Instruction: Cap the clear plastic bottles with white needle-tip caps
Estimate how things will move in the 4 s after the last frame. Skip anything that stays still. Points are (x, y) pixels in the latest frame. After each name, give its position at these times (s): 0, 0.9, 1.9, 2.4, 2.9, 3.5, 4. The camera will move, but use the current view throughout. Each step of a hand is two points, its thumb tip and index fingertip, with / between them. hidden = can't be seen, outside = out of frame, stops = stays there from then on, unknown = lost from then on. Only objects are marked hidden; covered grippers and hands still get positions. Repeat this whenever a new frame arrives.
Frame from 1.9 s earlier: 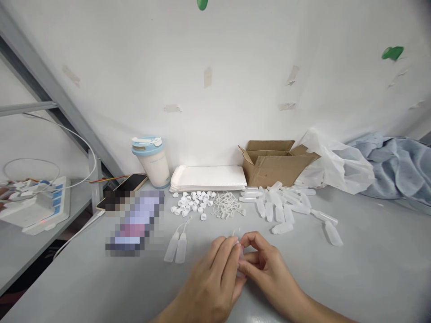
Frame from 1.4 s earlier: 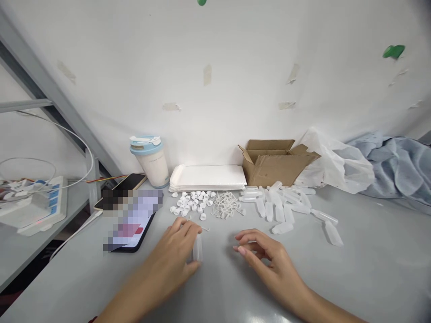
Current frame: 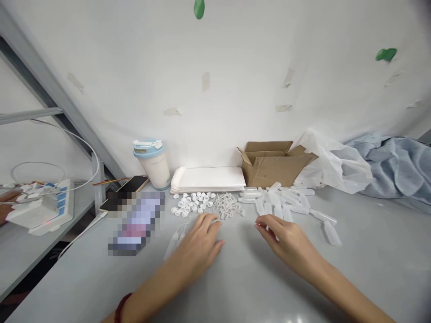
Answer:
white needle-tip cap with thin tether: hidden (213, 206) (208, 202) (209, 208) (221, 220) (239, 240) (242, 252)
left hand: (218, 239)/(223, 229) (212, 207)/(215, 209) (208, 201)/(209, 201) (203, 211)/(212, 216) (208, 215)/(219, 216) (230, 242)/(241, 250) (231, 264)/(239, 275)
right hand: (261, 224)/(257, 229) (264, 222)/(261, 227) (268, 220)/(267, 221) (265, 222)/(265, 224) (262, 223)/(260, 225) (247, 244)/(239, 243) (253, 223)/(252, 228)

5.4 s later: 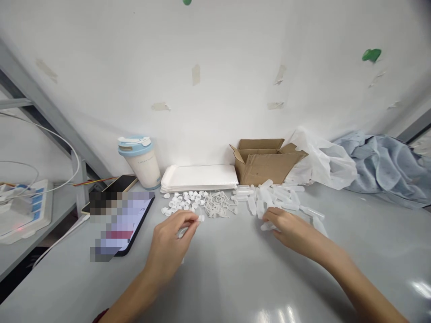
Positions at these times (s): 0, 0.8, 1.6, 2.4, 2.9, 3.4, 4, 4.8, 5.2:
clear plastic bottle: (269, 226) (231, 257) (235, 251) (233, 256) (230, 250) (231, 247) (202, 263) (187, 255) (188, 249)
white needle-tip cap with thin tether: hidden (217, 242) (222, 237) (216, 240) (219, 228) (222, 224) hidden hidden hidden
left hand: (198, 222)/(199, 224) (217, 244)/(223, 247) (222, 248)/(226, 258) (226, 250)/(230, 255) (218, 243)/(218, 247) (234, 266)/(235, 244) (197, 271)/(206, 263) (178, 262)/(192, 251) (194, 252)/(198, 241)
right hand: (282, 228)/(266, 227) (233, 268)/(224, 253) (235, 261)/(227, 248) (229, 270)/(226, 250) (232, 257)/(226, 242) (229, 253)/(230, 242) (233, 246)/(233, 245) (237, 243)/(235, 244) (243, 232)/(236, 226)

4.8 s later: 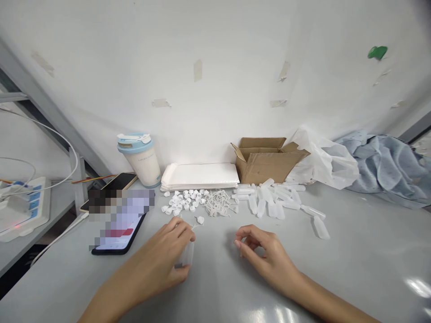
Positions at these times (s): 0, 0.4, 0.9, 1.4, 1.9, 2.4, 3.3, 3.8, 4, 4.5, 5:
clear plastic bottle: (188, 254) (189, 248) (189, 246) stops
clear plastic bottle: (321, 228) (321, 228) (321, 228) (321, 228) (321, 228) (321, 228) (274, 242) (243, 251) (234, 257) stops
white needle-tip cap with thin tether: hidden hidden (236, 216) (242, 219) (238, 232) (232, 247) (231, 246) (218, 242) (222, 234) (226, 234) (228, 229)
left hand: (178, 260)/(193, 250) (195, 251)/(199, 239) (201, 240)/(208, 239) (216, 254)/(226, 249) (223, 261)/(228, 270) (215, 260)/(221, 270) (215, 257)/(223, 264) (212, 247)/(216, 254) (214, 246)/(218, 252) (215, 247)/(224, 252) (219, 250)/(229, 250)
right hand: (238, 242)/(236, 243) (244, 231)/(237, 225) (244, 228)/(234, 219) (246, 236)/(235, 236) (241, 265)/(225, 266) (296, 202)/(308, 213) (309, 228)/(319, 233) (246, 256)/(245, 254) (238, 267)/(230, 256) (237, 268)/(226, 239) (236, 267)/(226, 242)

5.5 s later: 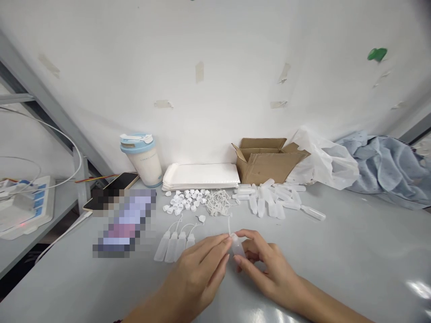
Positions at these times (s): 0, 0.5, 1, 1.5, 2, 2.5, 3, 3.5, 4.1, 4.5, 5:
clear plastic bottle: (238, 249) (237, 245) (239, 247) (235, 252) (205, 246) (197, 251) (198, 255) stops
white needle-tip cap with thin tether: (230, 224) (232, 220) (231, 221) (230, 226) (210, 225) (206, 226) hidden hidden hidden hidden hidden
left hand: (222, 256)/(236, 242) (205, 231)/(214, 227) (198, 226)/(207, 215) (235, 264)/(240, 243) (198, 252)/(213, 235) (186, 259)/(204, 247) (209, 233)/(210, 222) (226, 240)/(224, 217) (205, 217)/(208, 197) (206, 226)/(212, 223) (208, 230)/(214, 231)
right hand: (240, 258)/(233, 236) (239, 254)/(234, 236) (239, 256)/(233, 236) (232, 254)/(230, 243) (237, 248)/(233, 237) (242, 244)/(237, 233) (243, 239)/(238, 231) (245, 235)/(240, 226) (261, 214)/(257, 215) (278, 204)/(262, 195) (273, 204)/(262, 196)

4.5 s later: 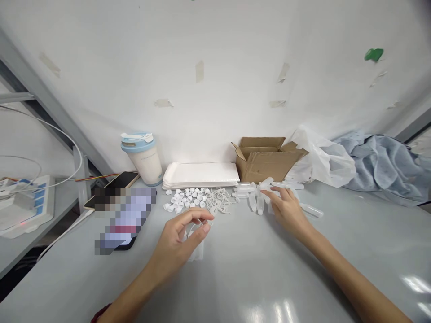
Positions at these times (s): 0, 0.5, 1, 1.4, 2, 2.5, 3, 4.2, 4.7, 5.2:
clear plastic bottle: hidden (272, 202) (254, 220) (239, 240) (238, 243) (235, 249) (236, 247) (235, 248) (229, 250) (209, 248)
white needle-tip cap with thin tether: (209, 222) (212, 226) (221, 235) (228, 244) (227, 244) (229, 248) (220, 244) (229, 217) (227, 216) (213, 221)
left hand: (207, 223)/(212, 220) (209, 227)/(214, 228) (219, 235)/(222, 238) (227, 244)/(230, 246) (226, 244)/(229, 250) (227, 248)/(232, 251) (228, 249)/(233, 244) (229, 249)/(234, 236) (225, 258)/(237, 238) (206, 256)/(219, 237)
right hand: (277, 202)/(261, 193) (272, 202)/(261, 194) (254, 221)/(246, 213) (243, 242)/(234, 235) (240, 248)/(231, 237) (238, 253)/(229, 246) (237, 252)/(228, 241) (237, 243)/(225, 232) (233, 246)/(220, 236) (229, 269)/(217, 236)

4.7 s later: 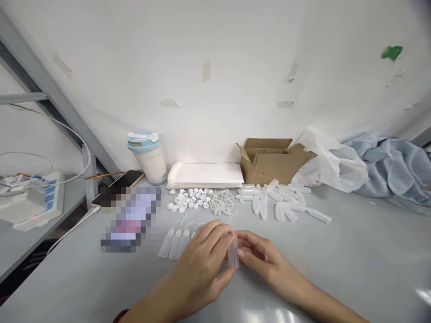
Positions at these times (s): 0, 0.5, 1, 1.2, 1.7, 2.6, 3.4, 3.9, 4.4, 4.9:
clear plastic bottle: (233, 253) (213, 250) (210, 250) (209, 250) (213, 252) (213, 252) (213, 252) hidden hidden hidden
clear plastic bottle: (319, 215) (319, 215) (319, 215) (319, 215) (319, 215) (319, 215) (314, 212) (293, 203) (241, 243) (240, 241)
white needle-tip cap with thin tether: (231, 218) (217, 222) (214, 224) (214, 224) (212, 225) (212, 225) hidden hidden hidden hidden
white needle-tip cap with thin tether: hidden hidden hidden hidden hidden (220, 193) (224, 225) (228, 229) (231, 235) (230, 235)
left hand: (228, 261)/(241, 242) (209, 258)/(223, 239) (207, 259)/(219, 242) (206, 261)/(219, 242) (204, 221)/(209, 220) (215, 195)/(219, 198) (218, 226)/(222, 231) (221, 228)/(225, 235) (225, 235)/(229, 244) (224, 234)/(228, 243)
right hand: (237, 249)/(224, 238) (232, 273)/(221, 238) (230, 279)/(216, 245) (230, 280)/(215, 248) (236, 261)/(223, 240) (275, 207)/(261, 198) (323, 216)/(316, 214) (288, 205)/(286, 197) (244, 250)/(234, 240) (244, 249)/(235, 237)

